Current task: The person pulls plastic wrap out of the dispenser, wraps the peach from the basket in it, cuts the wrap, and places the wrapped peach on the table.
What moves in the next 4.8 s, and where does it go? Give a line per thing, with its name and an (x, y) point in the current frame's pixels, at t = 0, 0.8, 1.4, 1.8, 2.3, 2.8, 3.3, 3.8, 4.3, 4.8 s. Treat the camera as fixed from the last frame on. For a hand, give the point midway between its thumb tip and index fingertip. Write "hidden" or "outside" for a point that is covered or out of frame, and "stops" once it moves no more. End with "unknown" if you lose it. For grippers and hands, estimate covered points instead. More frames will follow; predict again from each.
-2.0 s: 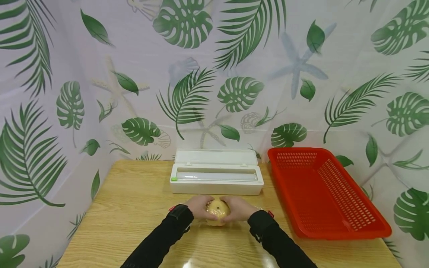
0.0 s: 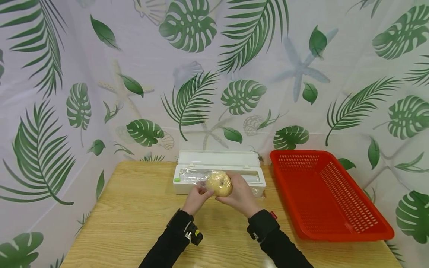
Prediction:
yellow-pink peach: (219, 184) (216, 185) (201, 181) (197, 181) (196, 182) (192, 181) (192, 183) (194, 185) (195, 183) (199, 183)
left hand: (219, 182) (222, 180) (207, 177) (202, 177) (200, 178) (198, 178) (198, 180) (199, 181) (201, 181) (206, 180)
right hand: (226, 182) (225, 183) (241, 180) (247, 177) (248, 177) (242, 186) (245, 178) (244, 183) (243, 185) (239, 186)

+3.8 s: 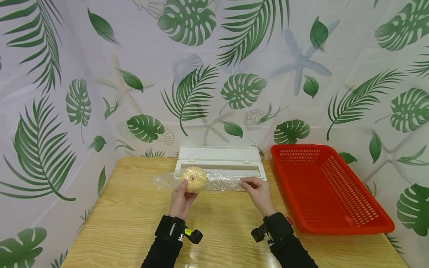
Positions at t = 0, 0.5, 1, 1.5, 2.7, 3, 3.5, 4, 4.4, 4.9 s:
yellow-pink peach: (194, 179) (195, 178) (200, 178) (206, 179) (209, 181) (210, 180) (215, 185) (217, 188) (215, 187) (219, 190)
left hand: (199, 176) (201, 176) (207, 175) (213, 176) (216, 178) (218, 178) (220, 179) (225, 181) (223, 179) (229, 181)
right hand: (244, 178) (243, 180) (239, 181) (231, 184) (229, 183) (231, 182) (231, 174) (228, 178) (229, 174) (235, 174)

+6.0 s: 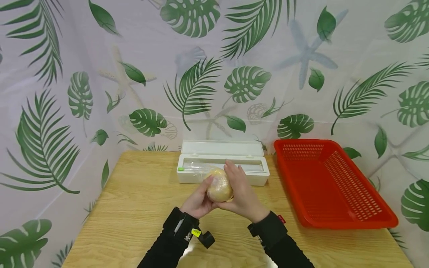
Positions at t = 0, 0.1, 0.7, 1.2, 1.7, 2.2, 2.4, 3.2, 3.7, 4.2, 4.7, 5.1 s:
yellow-pink peach: (219, 186) (219, 187) (219, 187) (220, 186) (223, 186) (224, 178) (222, 176) (221, 173) (218, 176) (207, 176) (204, 178) (203, 179)
clear plastic wrap sheet: (214, 182) (214, 182) (211, 180) (212, 180) (213, 181) (216, 173) (218, 171) (230, 167) (230, 171) (224, 174) (222, 177) (222, 178)
left hand: (225, 173) (228, 175) (230, 177) (229, 177) (229, 178) (222, 178) (217, 173) (222, 169) (218, 169) (212, 171) (209, 172) (210, 173)
right hand: (225, 181) (224, 181) (224, 179) (228, 176) (233, 172) (243, 172) (242, 173) (237, 173) (236, 175) (254, 173) stops

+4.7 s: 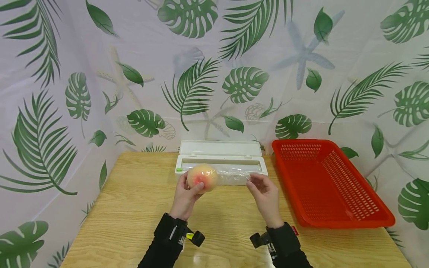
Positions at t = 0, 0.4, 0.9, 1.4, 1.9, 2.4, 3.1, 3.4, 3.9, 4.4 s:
yellow-pink peach: (202, 179) (202, 180) (203, 181) (204, 184) (209, 187) (215, 192) (219, 196) (220, 199) (221, 198) (219, 190)
clear plastic wrap sheet: (221, 177) (221, 178) (221, 180) (220, 184) (220, 188) (222, 192) (222, 195) (223, 198) (222, 198) (220, 190)
left hand: (208, 172) (208, 174) (209, 174) (210, 176) (213, 181) (216, 186) (220, 190) (221, 192) (224, 189) (224, 183)
right hand: (252, 175) (254, 175) (251, 173) (250, 178) (246, 180) (241, 180) (235, 183) (235, 186) (235, 186) (235, 179)

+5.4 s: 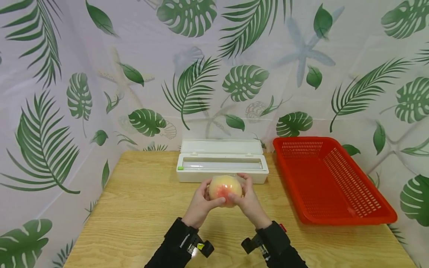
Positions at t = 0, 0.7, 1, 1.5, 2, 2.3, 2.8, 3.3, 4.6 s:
right hand: (236, 178) (233, 178) (229, 180) (229, 185) (229, 185) (234, 179) (233, 180) (236, 181) (231, 187)

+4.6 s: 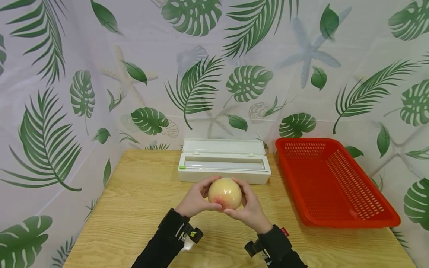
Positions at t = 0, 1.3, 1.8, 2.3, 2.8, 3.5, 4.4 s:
yellow-pink peach: (225, 194) (222, 184) (224, 183) (224, 186) (224, 192) (228, 199) (225, 194)
clear plastic wrap sheet: (225, 194) (222, 184) (224, 183) (224, 186) (224, 192) (228, 199) (225, 194)
left hand: (229, 186) (227, 180) (230, 178) (230, 181) (230, 185) (234, 191) (223, 175)
right hand: (234, 188) (238, 180) (239, 178) (237, 179) (233, 184) (232, 191) (238, 180)

